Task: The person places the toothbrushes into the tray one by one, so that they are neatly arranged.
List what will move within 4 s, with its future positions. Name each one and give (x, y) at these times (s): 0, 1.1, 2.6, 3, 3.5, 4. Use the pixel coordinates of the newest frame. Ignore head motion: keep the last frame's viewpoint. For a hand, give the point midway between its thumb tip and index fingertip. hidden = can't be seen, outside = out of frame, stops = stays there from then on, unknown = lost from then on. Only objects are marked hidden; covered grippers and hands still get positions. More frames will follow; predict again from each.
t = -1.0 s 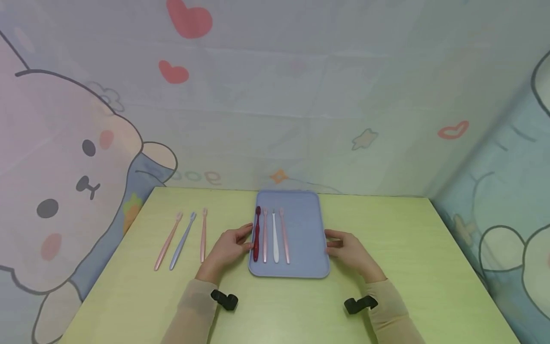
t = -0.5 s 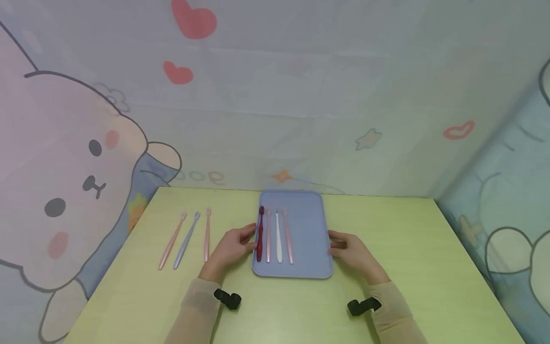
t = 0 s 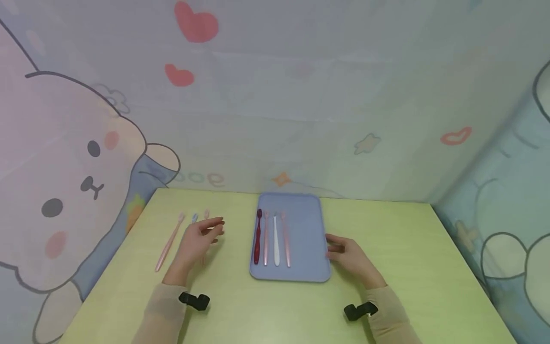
pink toothbrush: (170, 243) (170, 243) (170, 245) (166, 243) (176, 233) (203, 225)
left hand: (224, 220) (172, 235) (172, 242) (172, 239) (181, 231) (208, 224)

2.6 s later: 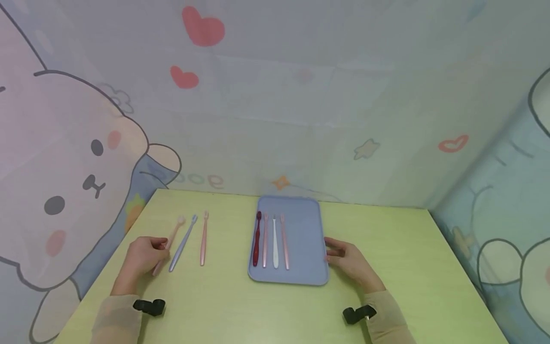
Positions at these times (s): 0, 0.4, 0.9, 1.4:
pink toothbrush: (169, 246) (166, 242) (176, 233) (203, 226)
left hand: (172, 242) (171, 239) (181, 232) (208, 225)

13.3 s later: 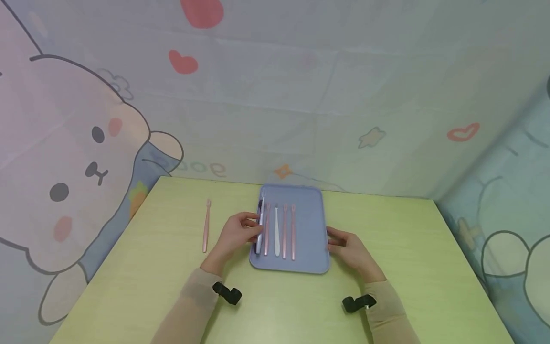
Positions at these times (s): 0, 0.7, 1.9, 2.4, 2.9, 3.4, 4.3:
light blue toothbrush: (260, 225) (289, 230) (300, 234) stops
left hand: (261, 220) (287, 225) (298, 232) (297, 231) (295, 228) (287, 223) (240, 219)

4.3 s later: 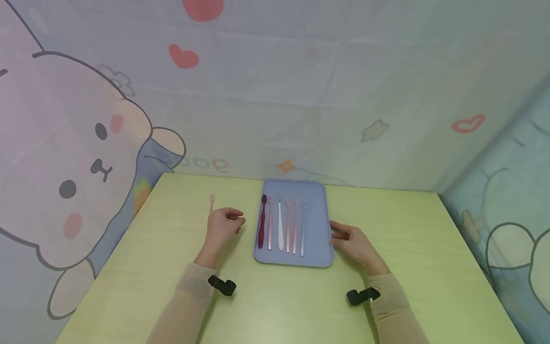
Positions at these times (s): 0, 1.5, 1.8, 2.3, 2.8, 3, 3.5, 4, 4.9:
left hand: (244, 214) (213, 219) stops

